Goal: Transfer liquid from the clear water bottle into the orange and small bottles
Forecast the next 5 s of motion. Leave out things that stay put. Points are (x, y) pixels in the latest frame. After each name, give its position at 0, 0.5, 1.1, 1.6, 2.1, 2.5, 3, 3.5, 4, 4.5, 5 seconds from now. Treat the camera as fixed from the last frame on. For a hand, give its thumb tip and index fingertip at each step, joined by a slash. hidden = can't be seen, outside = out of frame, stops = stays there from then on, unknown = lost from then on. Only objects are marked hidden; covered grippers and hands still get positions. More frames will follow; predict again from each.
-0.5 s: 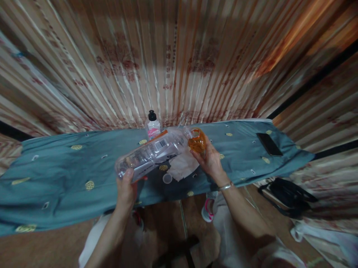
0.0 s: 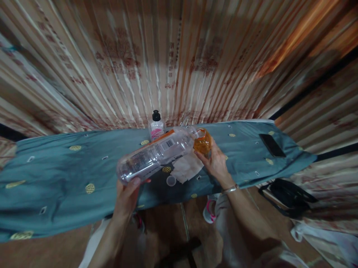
large clear plastic water bottle: (157, 155) (152, 158) (147, 157) (148, 156) (148, 157) (148, 156) stops
left hand: (140, 174)/(135, 165) (137, 179)/(129, 164) (129, 176)/(122, 162) (130, 175)/(122, 160) (131, 174)/(122, 156) (131, 174)/(123, 155) (131, 174)/(121, 156) (131, 173)/(122, 158) (131, 173)/(122, 158) (131, 172)/(120, 155) (130, 173)/(120, 158)

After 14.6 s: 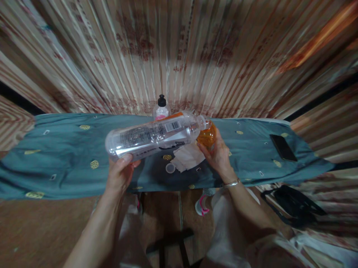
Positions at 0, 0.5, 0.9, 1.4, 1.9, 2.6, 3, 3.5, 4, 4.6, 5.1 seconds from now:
left hand: (135, 155)/(125, 139) (135, 154)/(124, 137) (135, 154)/(123, 137) (135, 155)/(124, 139) (135, 154)/(123, 135) (135, 154)/(123, 136) (134, 154)/(123, 135) (135, 154)/(125, 135) (136, 153)/(127, 135) (137, 151)/(127, 132) (137, 149)/(131, 133)

